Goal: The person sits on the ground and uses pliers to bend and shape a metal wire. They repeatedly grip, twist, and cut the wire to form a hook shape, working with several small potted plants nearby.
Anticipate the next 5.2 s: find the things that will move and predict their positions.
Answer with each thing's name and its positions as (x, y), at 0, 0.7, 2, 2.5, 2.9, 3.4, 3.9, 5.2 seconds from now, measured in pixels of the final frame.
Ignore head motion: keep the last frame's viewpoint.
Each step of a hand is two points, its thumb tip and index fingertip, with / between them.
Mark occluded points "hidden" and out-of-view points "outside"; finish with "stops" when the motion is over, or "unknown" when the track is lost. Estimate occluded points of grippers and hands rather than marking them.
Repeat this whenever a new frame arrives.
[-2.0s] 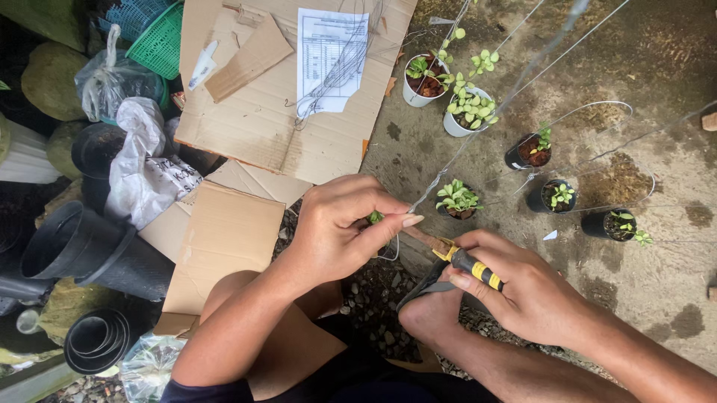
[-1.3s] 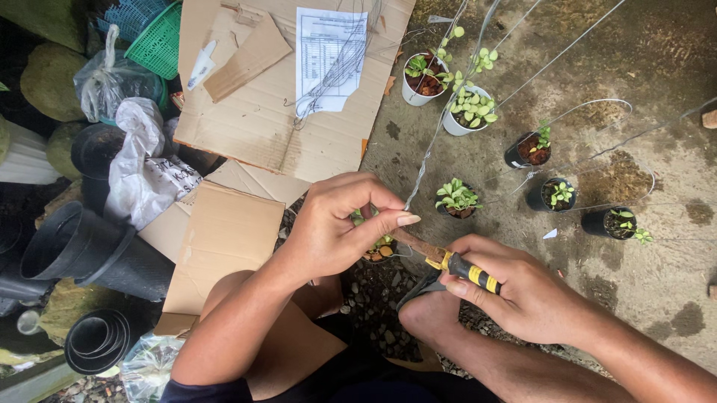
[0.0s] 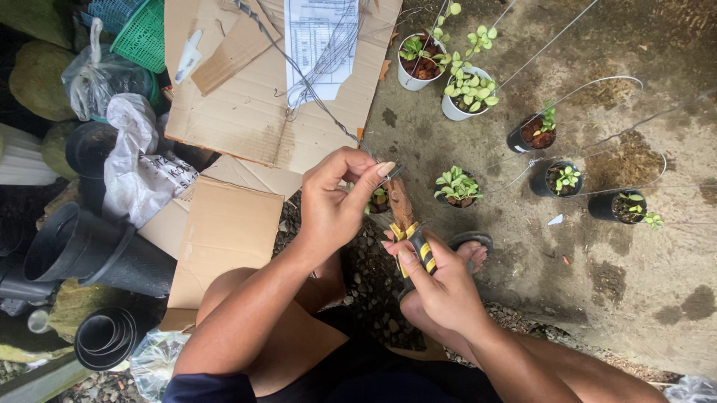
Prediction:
yellow and black pliers: (409, 233) (401, 228) (400, 216) (399, 216) (400, 214) (402, 215) (402, 214) (420, 224)
twisted wire hanger with hook: (325, 109) (328, 109) (383, 89) (382, 102) (423, 119) (413, 101) (460, 123) (332, 91)
left hand: (384, 170)/(374, 170) (389, 175)/(377, 176) (395, 181)/(389, 175) (395, 177)/(389, 174) (399, 187)/(396, 179) (400, 185)/(395, 180) (404, 189)/(393, 185) (357, 152)/(348, 150)
right hand: (405, 255)/(394, 246) (389, 248)/(380, 240) (388, 229)/(386, 220) (386, 222)/(387, 209) (384, 215)/(391, 203) (380, 212)/(388, 198) (382, 211)/(388, 197) (411, 241)/(418, 241)

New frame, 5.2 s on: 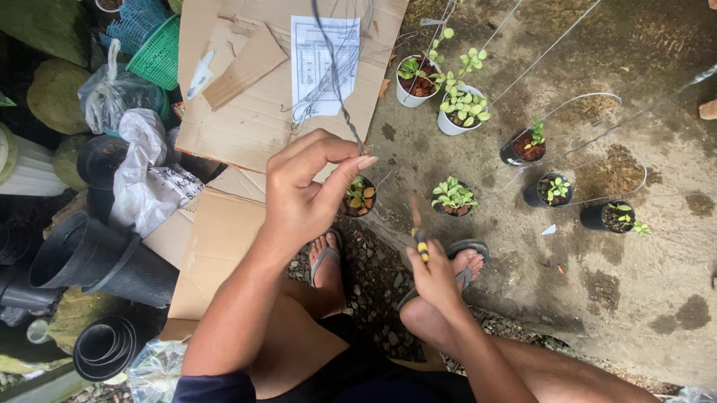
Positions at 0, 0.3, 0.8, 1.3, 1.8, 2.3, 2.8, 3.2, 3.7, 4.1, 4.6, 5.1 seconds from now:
yellow and black pliers: (419, 233) (391, 212) (399, 239) (420, 252) (410, 244) (396, 242) (400, 240) (401, 234) stops
twisted wire hanger with hook: (342, 103) (337, 102) (353, 109) (365, 105) (360, 108) (357, 119) (370, 128) (366, 130) (356, 124) (366, 130) (330, 135) (317, 129)
left hand: (364, 160)/(355, 158) (359, 155)/(353, 153) (372, 169)/(365, 166) (386, 181)/(377, 178) (387, 181)/(380, 179) (388, 184)/(382, 181) (391, 185)/(386, 182) (393, 180)/(387, 179) (392, 179)/(387, 177) (396, 181)/(390, 180) (394, 179)/(388, 178) (390, 179)/(394, 174)
right hand: (411, 250)/(417, 250) (378, 228)/(395, 223) (390, 246)/(404, 250) (414, 273)/(404, 272) (409, 274)/(395, 268) (397, 272)/(382, 267) (401, 270)/(385, 261) (399, 259)/(386, 248) (397, 261)/(381, 257) (394, 261)/(383, 246) stops

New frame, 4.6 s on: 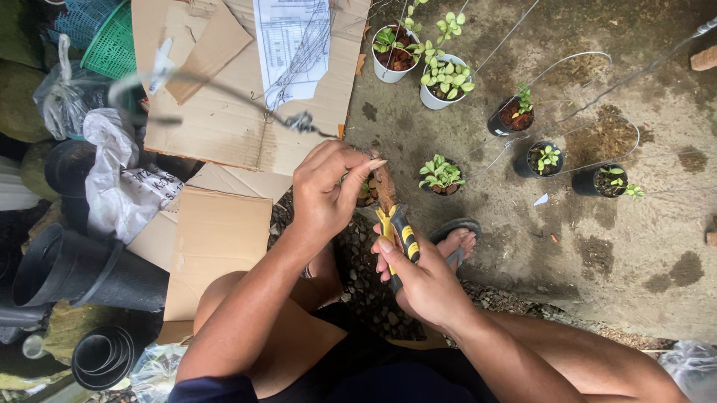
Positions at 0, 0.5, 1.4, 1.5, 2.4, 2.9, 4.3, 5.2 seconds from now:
yellow and black pliers: (391, 216) (391, 215) (396, 217) (396, 216) (498, 258) (502, 214) (505, 249) (505, 249)
twisted wire hanger with hook: (300, 122) (286, 117) (339, 134) (339, 121) (313, 100) (339, 96) (410, 111) (425, 74)
left hand: (372, 162)/(365, 161) (369, 162)/(373, 157) (373, 166)/(378, 161) (374, 164)/(374, 162) (351, 159)/(351, 161) (366, 166)/(369, 165) (377, 165)/(377, 162) (378, 165)/(378, 159)
right hand: (384, 246)/(374, 231) (385, 241)/(375, 231) (383, 241)/(379, 243) (383, 240)/(377, 236) (486, 268)/(493, 267) (485, 226)/(506, 225) (385, 142)/(390, 144) (378, 137)/(378, 134)

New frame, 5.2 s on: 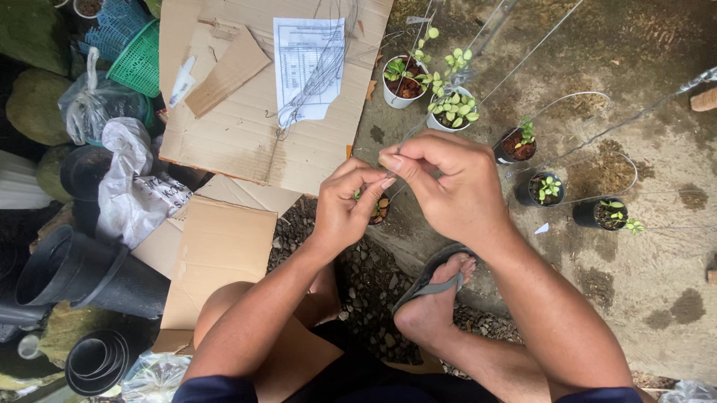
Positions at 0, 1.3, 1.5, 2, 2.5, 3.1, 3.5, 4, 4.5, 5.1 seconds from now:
twisted wire hanger with hook: (439, 103) (427, 96) (428, 98) (433, 95) (441, 69) (433, 103) (460, 96) (469, 71) (479, 68) (466, 74)
left hand: (387, 184)/(388, 178) (391, 187)/(394, 180) (394, 185)/(396, 176) (394, 189)/(393, 164) (392, 179)/(394, 171) (394, 181)/(396, 175) (392, 182)/(393, 178) (391, 179)/(391, 173) (392, 174)/(395, 166) (392, 177)/(397, 171)
right hand: (392, 160)/(392, 157) (417, 106)/(416, 96) (414, 111)/(414, 95) (416, 104)/(415, 91) (450, 65)/(463, 28) (507, 43)/(500, 32) outside/(492, 7) outside/(522, 32) outside/(523, 49) (575, 9)/(539, 32)

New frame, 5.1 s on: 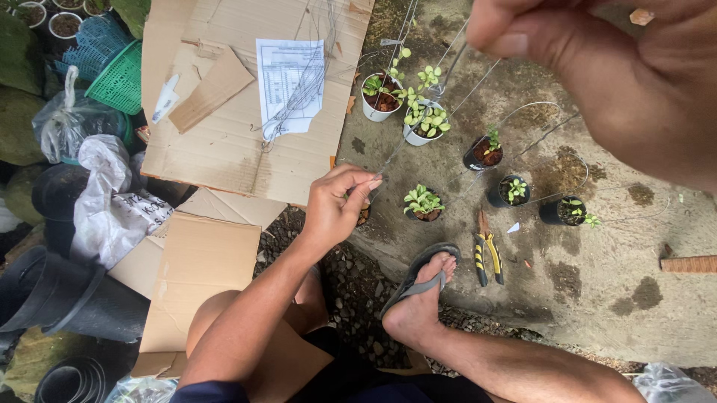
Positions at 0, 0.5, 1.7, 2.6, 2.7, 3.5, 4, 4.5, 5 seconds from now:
twisted wire hanger with hook: (435, 90) (427, 73) (410, 100) (345, 128) (336, 132) (332, 130) (336, 130) (336, 117) (360, 128)
left hand: (372, 184)/(377, 178) (369, 178)/(373, 172) (362, 183)/(361, 176) (362, 181)/(356, 152) (362, 181)/(356, 152) (355, 179)/(354, 154) (352, 179)/(355, 156) (353, 178)/(358, 159) (357, 178)/(361, 159)
right hand: (512, 38)/(490, 53) (496, 35)/(502, 40) (458, 37)/(487, 84) (472, 28)/(475, 61) (464, 32)/(477, 63) (573, 374)/(527, 399) (544, 396)/outside (436, 262)/(432, 277) (355, 140)/(357, 129)

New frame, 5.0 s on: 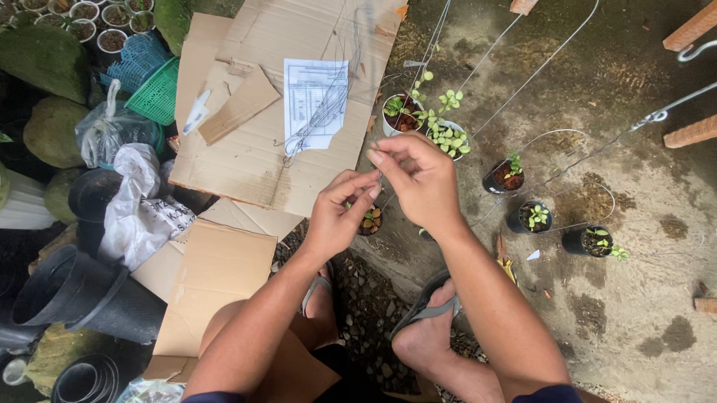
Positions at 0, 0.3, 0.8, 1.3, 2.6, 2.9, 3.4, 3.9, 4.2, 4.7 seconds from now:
yellow and black pliers: (504, 261) (504, 261) (504, 261) (504, 261) (504, 261) (504, 261) (504, 261) (504, 261) (487, 270) (486, 272)
twisted wire hanger with hook: (381, 146) (406, 86) (397, 99) (394, 105) (481, 172) (476, 171) (430, 163) (422, 161) (407, 157) (410, 162)
small plant in black pot: (369, 219) (369, 219) (369, 219) (369, 219) (367, 291) (379, 269) (374, 270) (369, 261) (360, 262) (358, 270)
left hand: (376, 193)/(381, 175) (380, 196)/(384, 184) (380, 198)/(384, 186) (382, 203)/(385, 187) (375, 249)/(386, 241) (387, 266)/(393, 243) (380, 235)/(380, 229) (374, 230)/(376, 225) (361, 232)/(363, 228) (358, 236)/(364, 233)
right hand: (375, 157)/(378, 147) (387, 175)/(389, 165) (385, 178)/(386, 166) (385, 173)/(385, 162) (431, 225)/(430, 216) (429, 224)/(428, 212) (427, 209)/(429, 167) (491, 285)/(541, 272) (496, 284)/(536, 268) (514, 279)/(547, 268)

